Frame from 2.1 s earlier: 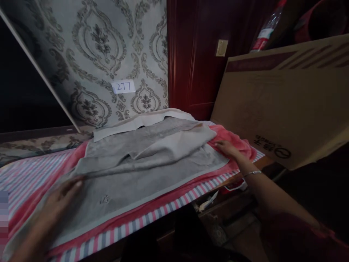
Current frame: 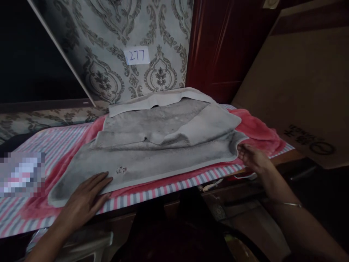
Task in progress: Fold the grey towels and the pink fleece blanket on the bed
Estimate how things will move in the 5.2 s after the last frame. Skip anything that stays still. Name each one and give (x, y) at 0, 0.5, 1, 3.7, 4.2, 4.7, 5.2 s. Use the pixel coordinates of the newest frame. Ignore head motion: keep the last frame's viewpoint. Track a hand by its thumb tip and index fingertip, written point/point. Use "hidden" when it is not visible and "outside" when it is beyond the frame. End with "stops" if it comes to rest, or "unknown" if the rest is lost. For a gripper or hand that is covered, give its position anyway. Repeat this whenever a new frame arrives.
plain grey towel: (164, 124) (164, 124) (164, 124) (167, 127) (170, 129) (174, 130) (171, 128)
grey towel with embroidered motif: (158, 162) (154, 163) (157, 160) (162, 173) stops
left hand: (107, 194)/(111, 179) (98, 189)/(109, 179) (83, 195)/(95, 186) (103, 123)/(106, 125) (113, 136)/(117, 133) unknown
right hand: (242, 143)/(239, 145) (231, 160)/(231, 158) (247, 153)/(257, 139) (199, 147)/(194, 140) stops

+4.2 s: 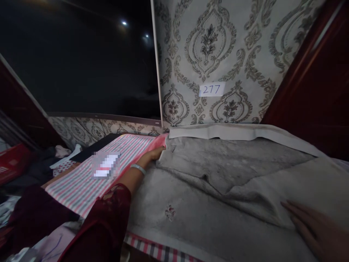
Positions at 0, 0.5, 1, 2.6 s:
grey towel with embroidered motif: (213, 226) (212, 225) (212, 225) (224, 228)

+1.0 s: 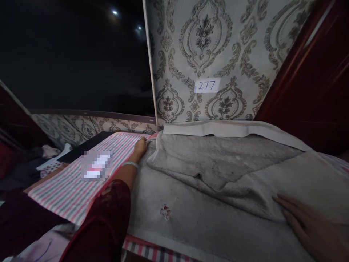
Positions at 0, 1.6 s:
grey towel with embroidered motif: (207, 222) (219, 225)
left hand: (147, 143)/(147, 142) (123, 171)/(122, 168)

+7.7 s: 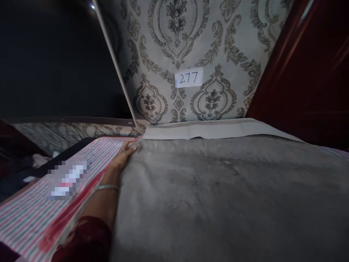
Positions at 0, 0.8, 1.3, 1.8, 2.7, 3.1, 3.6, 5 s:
plain grey towel: (224, 193) (226, 193) (213, 191) (209, 191) (205, 187) (209, 185) (205, 185) (204, 196)
left hand: (139, 148)/(137, 143) (139, 149)/(137, 149) (168, 162)/(165, 155) (163, 155)/(161, 156) (161, 146)/(159, 146) (159, 144)/(158, 148) (157, 146)/(155, 149) (148, 150)/(147, 151)

